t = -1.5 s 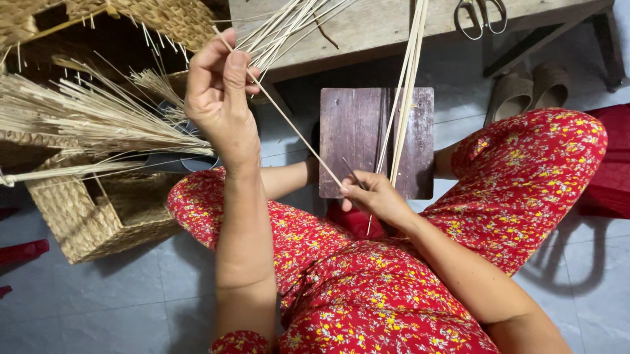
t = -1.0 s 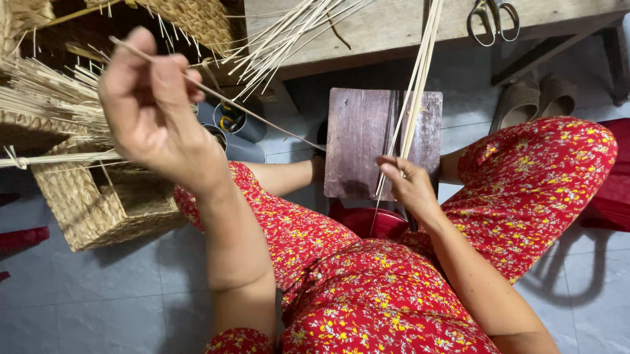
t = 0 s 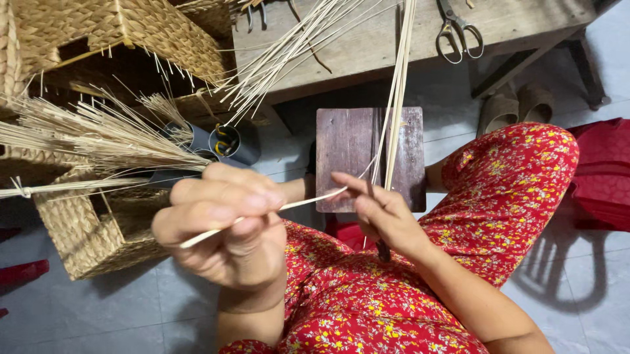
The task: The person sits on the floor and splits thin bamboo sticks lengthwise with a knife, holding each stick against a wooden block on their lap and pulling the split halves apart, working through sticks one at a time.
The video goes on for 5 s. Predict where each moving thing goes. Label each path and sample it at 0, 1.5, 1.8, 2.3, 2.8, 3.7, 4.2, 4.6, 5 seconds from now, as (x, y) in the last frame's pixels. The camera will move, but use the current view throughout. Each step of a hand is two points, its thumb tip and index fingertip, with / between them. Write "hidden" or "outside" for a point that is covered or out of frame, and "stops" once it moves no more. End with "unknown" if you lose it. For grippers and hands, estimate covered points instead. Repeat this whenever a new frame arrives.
small black-handled knife: (375, 224) (434, 193) (447, 201) (437, 206) (436, 206) (433, 208) stops
thin bamboo stick: (285, 206) (382, 173) (391, 165) (394, 170) (392, 172) (389, 171) (389, 173) stops
left hand: (255, 221)/(228, 208) (410, 138)/(415, 123) (417, 153)/(422, 136) (415, 162)/(421, 145) (417, 163)/(422, 146) (411, 164)/(421, 147) (412, 164)/(420, 149) (410, 162)/(415, 147) (407, 166)/(409, 152)
right hand: (363, 197)/(344, 173) (448, 187)/(409, 153) (466, 178)/(446, 145) (450, 180)/(436, 151) (450, 180)/(437, 151) (445, 184)/(434, 157) (443, 181)/(431, 159) (438, 178)/(424, 157) (437, 181)/(423, 160)

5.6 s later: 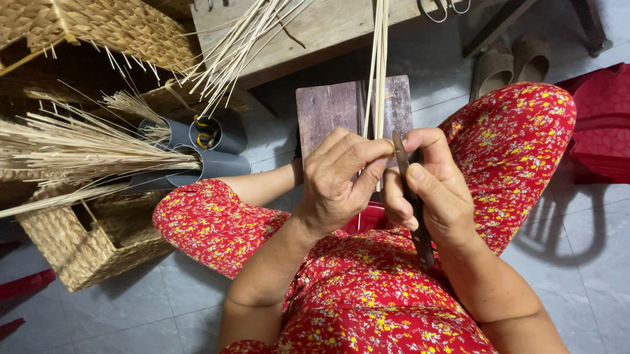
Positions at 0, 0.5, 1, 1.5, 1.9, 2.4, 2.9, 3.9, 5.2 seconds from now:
small black-handled knife: (413, 199) (408, 200) (417, 200) (413, 182) (360, 226) (391, 132) (582, 86) (548, 77) (414, 178)
thin bamboo stick: (362, 167) (366, 169) (378, 164) (412, 182) (349, 218) (362, 143) (327, 133) (247, 46) hidden
long thin bamboo stick: (368, 110) (368, 110) (368, 110) (368, 110) (368, 110) (368, 110) (368, 110) (368, 110) (351, 105)
left hand: (387, 154)/(386, 144) (381, 160)/(379, 155) (377, 164)/(379, 154) (371, 206)/(356, 184) (347, 238)/(357, 247) (311, 260)/(303, 278) (237, 254)/(240, 269) (211, 100)/(200, 88) (357, 113)/(358, 111)
right hand: (418, 167)/(405, 149) (410, 168)/(396, 151) (420, 167)/(407, 151) (416, 199)/(418, 176) (354, 231)/(359, 211) (377, 129)/(378, 92) (629, 23)/(621, 18) (577, 36)/(553, 35) (398, 149)/(384, 142)

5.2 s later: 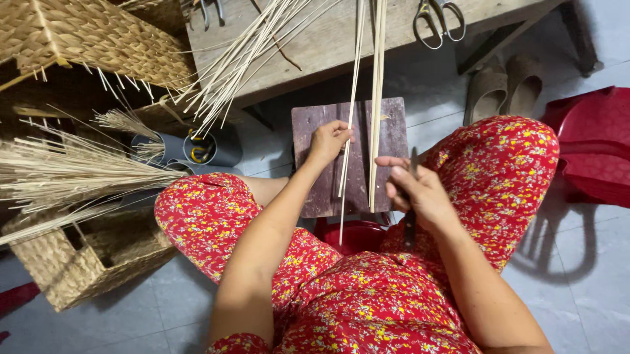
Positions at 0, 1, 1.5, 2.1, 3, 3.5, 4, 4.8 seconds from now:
small black-handled knife: (411, 197) (395, 199) (395, 197) (378, 206) (488, 147) (564, 138) (409, 140) (399, 144)
long thin bamboo stick: (350, 123) (374, 119) (362, 123) (297, 94) (341, 114) (430, 89) (358, 97) (346, 99)
thin bamboo stick: (352, 98) (357, 94) (360, 80) stops
left hand: (355, 128)/(356, 125) (364, 120)/(368, 119) (354, 99)/(357, 96) outside (251, 72)/(249, 65) (385, 119)/(397, 98) (368, 112)/(371, 93) (364, 108)/(375, 75)
right hand: (396, 168)/(382, 161) (377, 170)/(377, 174) (371, 177)/(369, 180) (357, 205)/(358, 212) (451, 142)/(465, 134) (564, 85)/(544, 40) (403, 114)/(397, 75) (408, 122)/(399, 85)

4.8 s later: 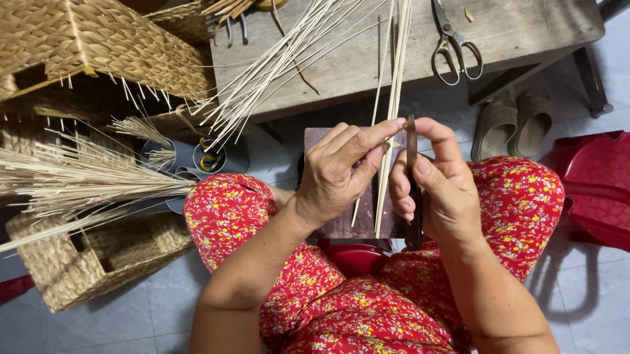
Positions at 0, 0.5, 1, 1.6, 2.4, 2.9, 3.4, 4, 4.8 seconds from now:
long thin bamboo stick: (369, 146) (369, 146) (371, 145) (373, 145) (374, 145) (374, 144) (370, 145) (372, 145) (381, 137)
left hand: (380, 145)/(396, 118) (380, 142)/(393, 120) (381, 143)/(394, 123) (388, 142)/(392, 128) (391, 140)/(391, 129) (387, 138)/(387, 130) (382, 139)/(383, 128) (379, 145)/(390, 128) (378, 143)/(377, 137)
right hand: (423, 162)/(416, 124) (420, 162)/(412, 126) (417, 163)/(411, 128) (422, 155)/(414, 127) (424, 149)/(412, 129) (419, 149)/(404, 129) (414, 158)/(402, 128) (417, 148)/(403, 134) (412, 149)/(406, 134)

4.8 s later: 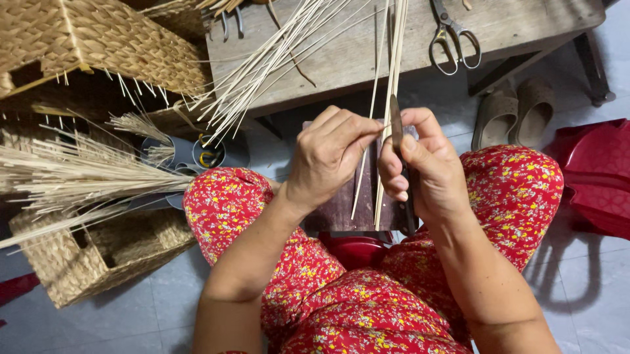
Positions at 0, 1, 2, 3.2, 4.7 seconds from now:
small black-handled knife: (403, 165) (333, 160) (442, 136) (457, 150) (363, 206)
long thin bamboo stick: (379, 128) (309, 169) (198, 14) (259, 64) hidden
thin bamboo stick: (373, 100) (373, 100) (373, 100) (373, 100) (377, 163)
left hand: (374, 132)/(373, 126) (305, 259)/(285, 248) (117, 65)/(128, 68) (206, 99)/(188, 90) (403, 153)/(414, 127)
right hand: (409, 138)/(402, 123) (330, 162)/(323, 148) (439, 102)/(440, 85) (458, 113)/(450, 97) (334, 159)/(332, 154)

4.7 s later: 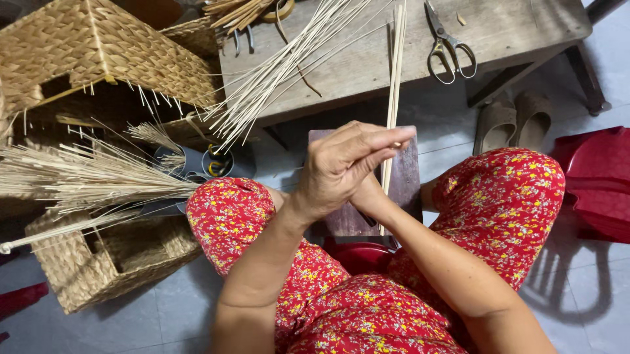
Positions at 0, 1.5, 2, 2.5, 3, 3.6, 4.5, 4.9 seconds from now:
small black-handled knife: (362, 212) (420, 215) (421, 216) (421, 215) (420, 216) (416, 215) (414, 214) (411, 214)
thin bamboo stick: (369, 162) (314, 163) (319, 161) (315, 164) (316, 168) (316, 173) (314, 178) (318, 182)
left hand: (393, 153)/(403, 128) (386, 183)/(384, 173) (389, 184)/(385, 175) (388, 182)/(386, 174) (388, 185)/(386, 180) (388, 187)/(385, 183) (385, 191)/(382, 190) (382, 194)/(383, 194)
right hand: (333, 167)/(331, 162) (426, 196)/(402, 182) (429, 199)/(407, 185) (427, 196)/(406, 182) (424, 196)/(409, 186) (419, 196)/(407, 186) (416, 197)/(402, 187) (407, 196)/(402, 190)

